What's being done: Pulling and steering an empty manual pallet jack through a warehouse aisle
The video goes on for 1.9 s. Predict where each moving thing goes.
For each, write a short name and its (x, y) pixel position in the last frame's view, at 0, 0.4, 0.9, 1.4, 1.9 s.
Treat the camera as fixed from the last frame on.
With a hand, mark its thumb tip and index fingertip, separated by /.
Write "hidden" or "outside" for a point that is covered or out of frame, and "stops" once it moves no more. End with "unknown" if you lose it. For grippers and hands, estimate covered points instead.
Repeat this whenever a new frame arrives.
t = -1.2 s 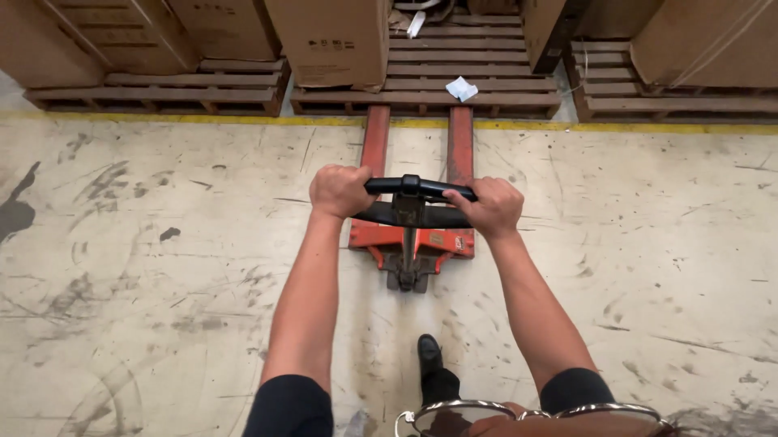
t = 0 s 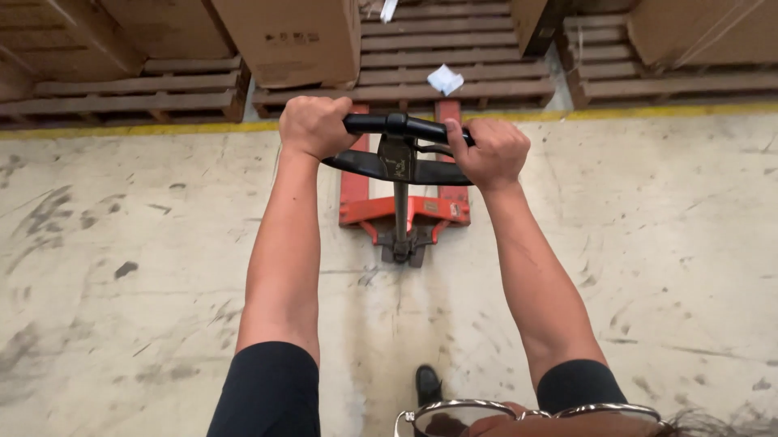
red manual pallet jack: (402, 204) (410, 137) (417, 103) (431, 66) (426, 26)
left hand: (353, 123)/(339, 120) (367, 68)/(348, 67) (380, 30)/(364, 24) (396, 1)/(383, 1) outside
right hand: (447, 126)/(467, 136) (458, 58)/(476, 82) (466, 2)/(477, 25) outside outside

